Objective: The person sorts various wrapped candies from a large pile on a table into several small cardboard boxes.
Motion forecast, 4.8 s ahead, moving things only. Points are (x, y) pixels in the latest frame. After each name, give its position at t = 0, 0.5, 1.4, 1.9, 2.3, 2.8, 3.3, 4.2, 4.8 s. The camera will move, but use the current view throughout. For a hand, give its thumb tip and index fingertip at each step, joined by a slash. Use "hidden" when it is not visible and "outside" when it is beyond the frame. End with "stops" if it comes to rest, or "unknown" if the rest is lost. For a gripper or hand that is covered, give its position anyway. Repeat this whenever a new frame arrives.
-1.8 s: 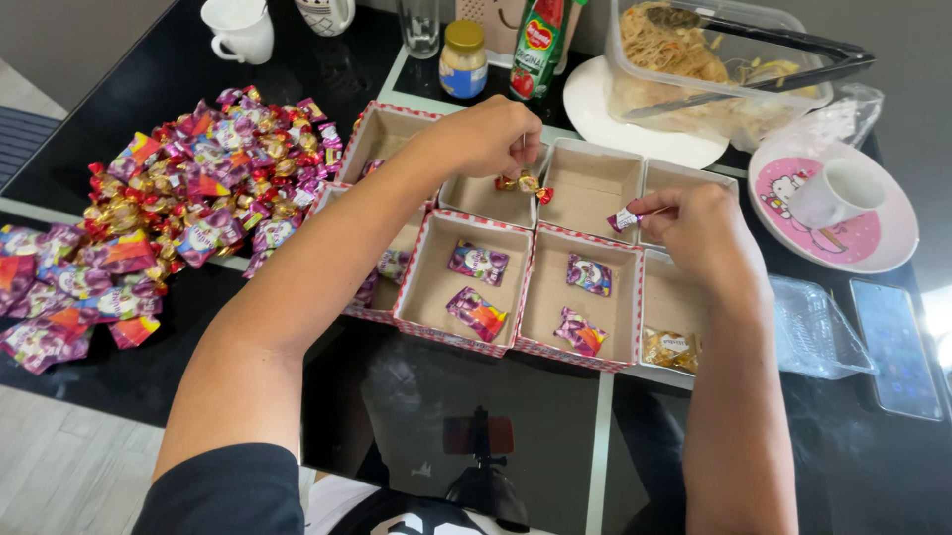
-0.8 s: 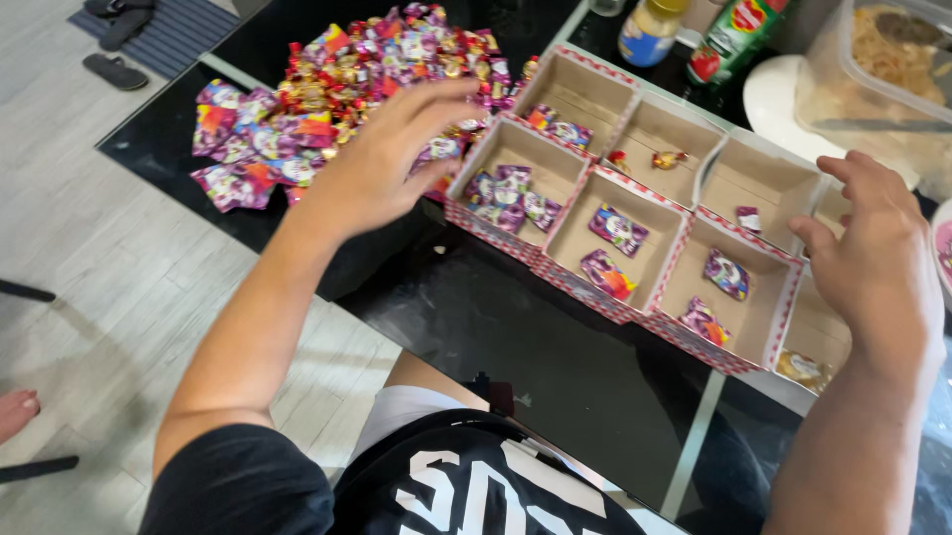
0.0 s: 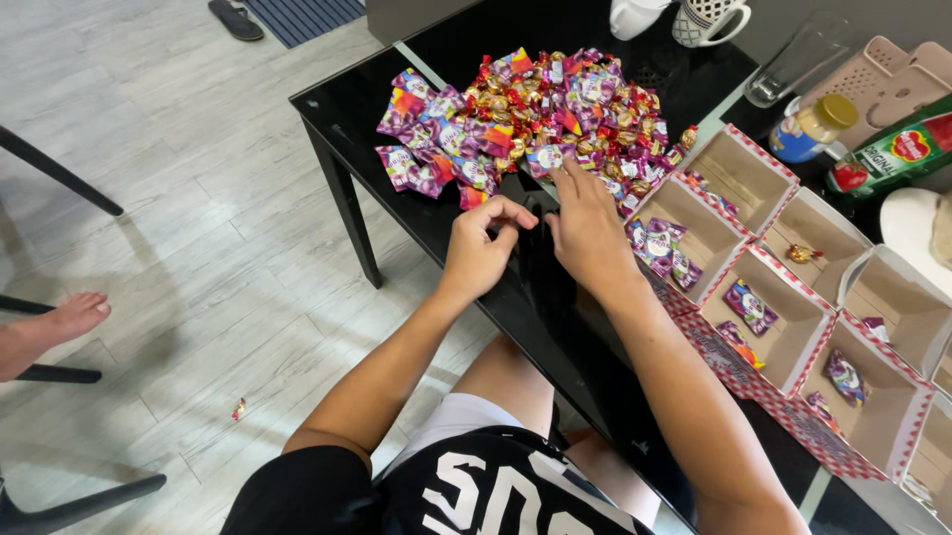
purple candy packet: (547, 159) (622, 167) (771, 184) (725, 188) stops
purple candy packet: hidden hidden hidden hidden hidden (532, 269) (562, 299) (565, 308) (594, 324)
purple candy packet: hidden hidden hidden hidden hidden hidden hidden (617, 323) (658, 350)
left hand: (512, 229)/(526, 222) (527, 228)/(536, 218) (533, 232)/(542, 229) (514, 172)/(484, 111) (525, 212)/(508, 153) (570, 293)/(572, 233) (598, 340)/(620, 268) (591, 337)/(605, 295) (656, 349)/(681, 323)
right hand: (550, 219)/(557, 168) (561, 197)/(558, 179) (797, 214)/(819, 182) (628, 265)/(637, 229) (599, 273)/(606, 243) (573, 294)/(567, 264) (613, 316)/(617, 295) (617, 359)/(633, 316) (661, 389)/(660, 353)

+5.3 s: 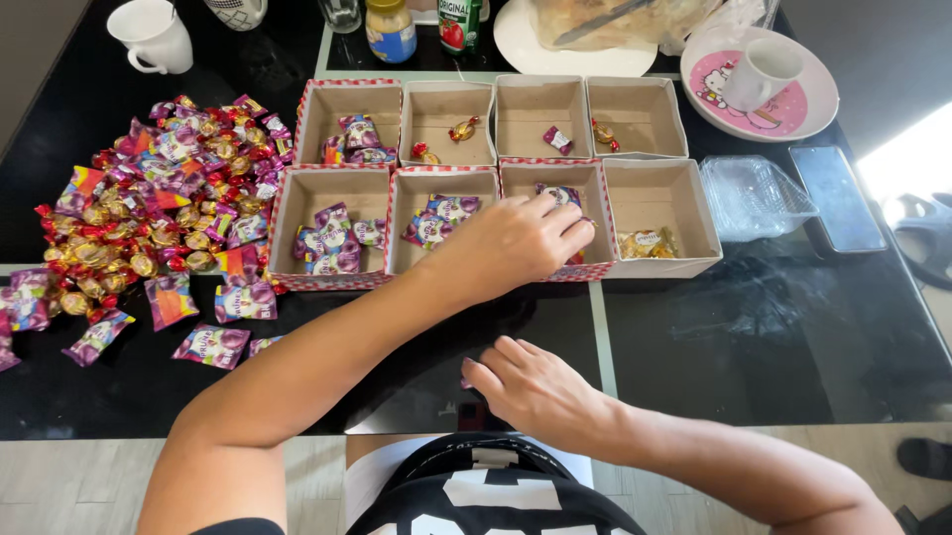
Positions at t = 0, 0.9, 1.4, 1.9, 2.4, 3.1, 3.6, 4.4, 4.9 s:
purple candy packet: (571, 238) (541, 227) stops
purple candy packet: (469, 377) (691, 222) (629, 211) stops
purple candy packet: (211, 345) (201, 354) (225, 361) (242, 347) (306, 250) (377, 143) stops
purple candy packet: (265, 346) (265, 346) (265, 346) (266, 363) (280, 362) (283, 357) (399, 232) (456, 254) (456, 254)
purple candy packet: (245, 302) (245, 302) (245, 302) (245, 302) (245, 302) (245, 302) (255, 317) (286, 314) (309, 260)
left hand: (557, 248)/(573, 231) (186, 377)/(172, 360) (217, 383)/(195, 356) (227, 369)/(204, 340) (240, 274)/(237, 240) (364, 178)/(340, 111) (250, 365)/(237, 336) (270, 345)/(251, 326) (278, 303)/(265, 269)
right hand: (490, 395)/(473, 363) (681, 237)/(680, 233) (359, 406)/(322, 384) (286, 373)/(256, 360) (307, 371)/(289, 357) (314, 362)/(302, 353) (395, 251)/(381, 223) (491, 221)/(489, 198) (514, 210)/(511, 174)

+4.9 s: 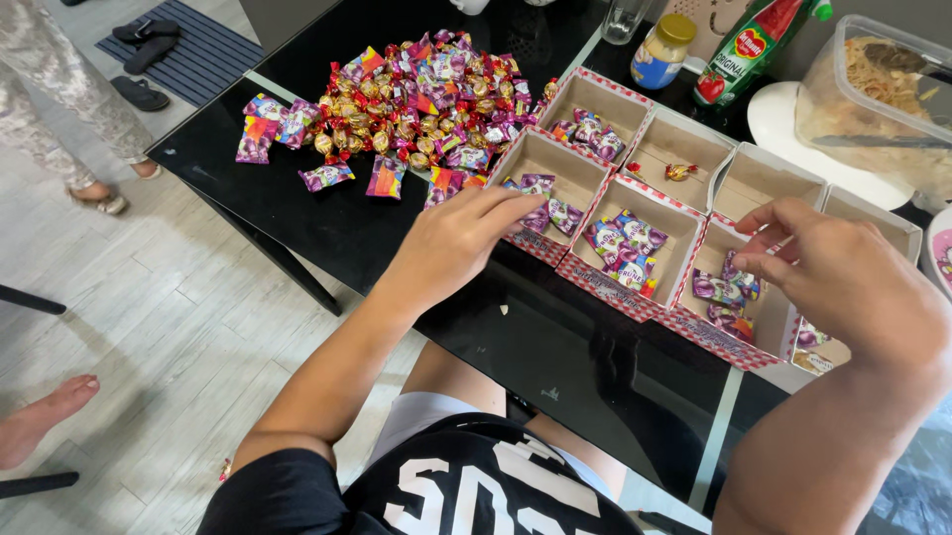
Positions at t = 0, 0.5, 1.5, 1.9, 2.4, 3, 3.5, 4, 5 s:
purple candy packet: (387, 177) (387, 177) (401, 206) (435, 225) (775, 308) (738, 311) hidden hidden hidden
purple candy packet: (445, 186) (445, 186) (430, 216) (500, 258) (935, 350) (883, 361) (849, 368) stops
left hand: (512, 227)/(530, 196) (531, 215)/(553, 181) (403, 224)/(407, 207) (444, 224)/(451, 206) (732, 313)/(781, 300) (643, 345)/(703, 259) (342, 213)/(305, 152) (317, 120)/(304, 86) (448, 257)/(430, 215)
right hand: (741, 260)/(752, 228) (750, 265)/(760, 230) (432, 243)/(431, 220) (527, 297)/(520, 269) (924, 339)/(927, 330) (878, 355)/(882, 331) (587, 299)/(581, 273) (346, 155)/(362, 99) (443, 307)/(446, 265)

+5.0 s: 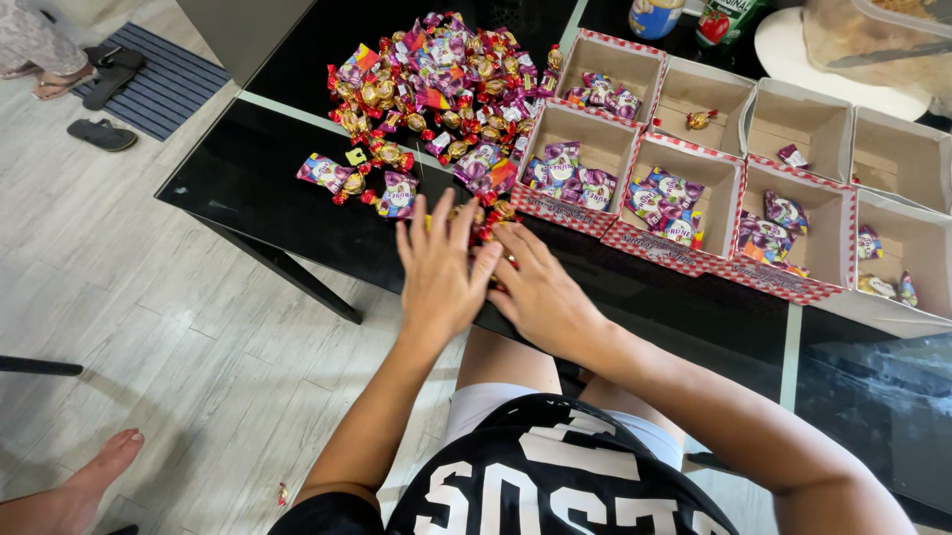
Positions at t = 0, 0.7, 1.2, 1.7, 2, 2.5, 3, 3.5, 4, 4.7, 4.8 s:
gold candy with red ends: hidden (578, 287) (663, 232) (713, 114) (687, 138) (687, 138) (687, 138) (687, 138) (687, 138) hidden hidden
gold candy with red ends: hidden (600, 308) (633, 305) (642, 316) (704, 287) (895, 141) (857, 160) stops
gold candy with red ends: hidden hidden hidden (571, 263) (571, 263) (571, 263) (571, 263) (581, 277) (637, 215) (719, 125) (718, 124)
gold candy with red ends: hidden hidden hidden (593, 269) (593, 269) (593, 269) (593, 269) (601, 274) (653, 272) (655, 281) (658, 269)
left hand: (495, 242)/(466, 202) (586, 322)/(595, 289) (677, 246)/(694, 217) (723, 106)/(735, 92) (706, 160)/(739, 115) (556, 273)/(565, 239) (547, 302)/(547, 260) (596, 301)/(598, 263) (602, 283)/(626, 262) (700, 123)/(726, 116) (698, 123)/(735, 112)
right hand: (495, 294)/(491, 251) (611, 322)/(614, 292) (665, 322)/(659, 297) (669, 331)/(675, 305) (736, 289)/(757, 263) (894, 158)/(919, 141) (666, 257)/(665, 227) (615, 295)/(614, 261) (656, 309)/(646, 290) (659, 325)/(652, 309) (679, 327)/(663, 299)

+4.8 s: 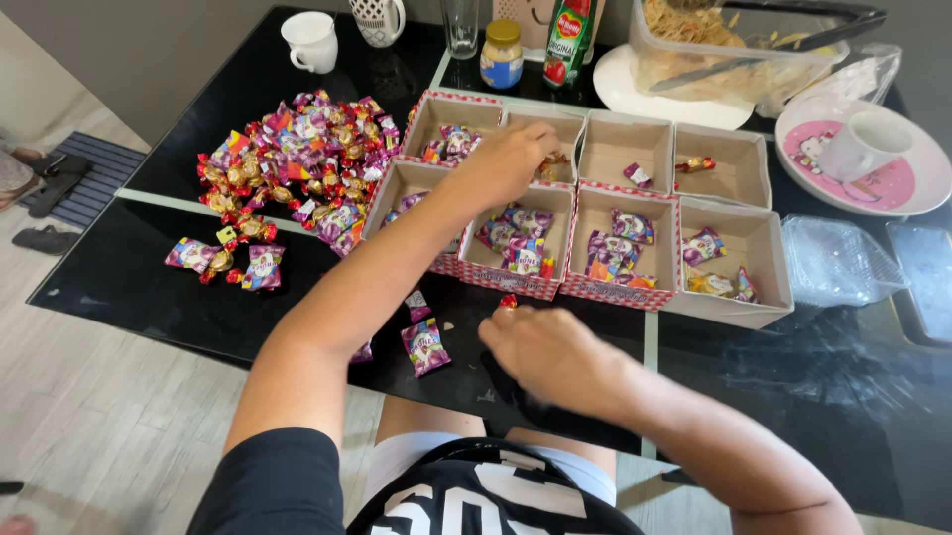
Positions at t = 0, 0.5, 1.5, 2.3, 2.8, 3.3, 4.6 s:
gold candy with red ends: (552, 160) (509, 164) stops
gold candy with red ends: (510, 305) (710, 161) hidden hidden (677, 176) stops
gold candy with red ends: hidden (492, 317) (495, 302) (579, 282) (679, 177) stops
purple candy packet: (424, 346) (424, 346) (445, 342) (457, 321) (456, 304) (514, 250) (514, 250)
purple and orange candy packet: (356, 335) (356, 335) (356, 335) (356, 335) (356, 335) (356, 335) (314, 303)
left hand: (527, 164)/(554, 150) (390, 272)/(398, 247) (443, 357)/(446, 324) (447, 326)/(454, 308) (456, 313)/(453, 293) (492, 297)/(485, 226) (335, 317)/(328, 296)
right hand: (523, 360)/(505, 336) (697, 184)/(706, 164) (500, 336)/(501, 314) (575, 265)/(567, 250) (722, 166)/(730, 144) (678, 168)/(696, 136) (416, 318)/(390, 302)

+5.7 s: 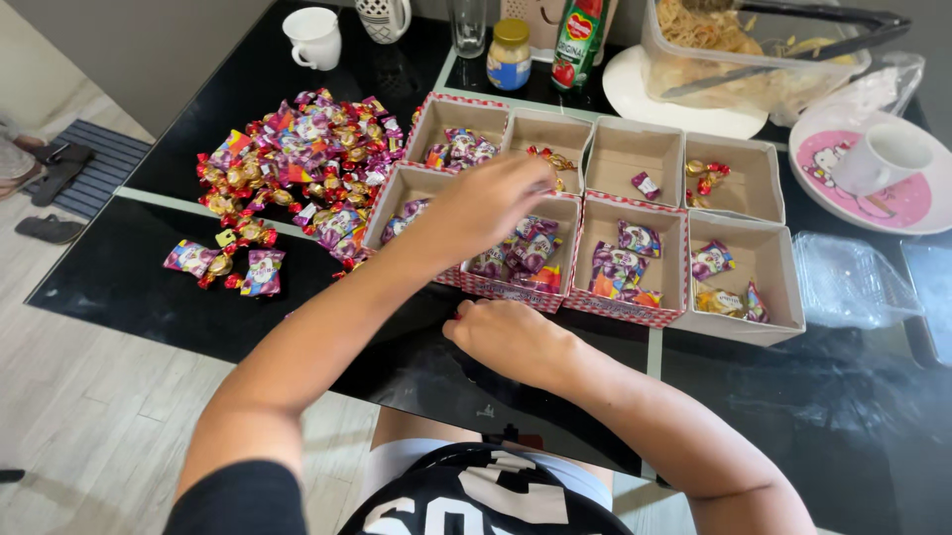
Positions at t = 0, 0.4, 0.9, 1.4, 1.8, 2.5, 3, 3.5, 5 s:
gold candy with red ends: (476, 324) (501, 333) (612, 193) (551, 156) (545, 168) (545, 168) (545, 168) (545, 168) hidden
gold candy with red ends: hidden hidden (644, 195) (737, 147) (698, 178) (698, 178) (698, 178) (698, 178) hidden
gold candy with red ends: hidden hidden hidden hidden hidden (307, 309) (357, 352) (392, 353) (570, 175)
gold candy with red ends: hidden hidden hidden hidden hidden (319, 307) (364, 307) (423, 364) hidden
left hand: (540, 203)/(545, 184) (634, 175)/(626, 160) (590, 184)/(598, 174) (546, 147)/(548, 128) (494, 201)/(486, 124) (302, 348)/(288, 319) (372, 369)/(359, 319) (394, 362)/(401, 334) (548, 174)/(566, 158)
right hand: (477, 338)/(472, 331) (519, 337)/(496, 332) (619, 211)/(598, 183) (733, 160)/(740, 146) (724, 150)/(746, 115) (336, 366)/(301, 315) (386, 378)/(364, 342) (436, 370)/(426, 352) (625, 223)/(630, 194)

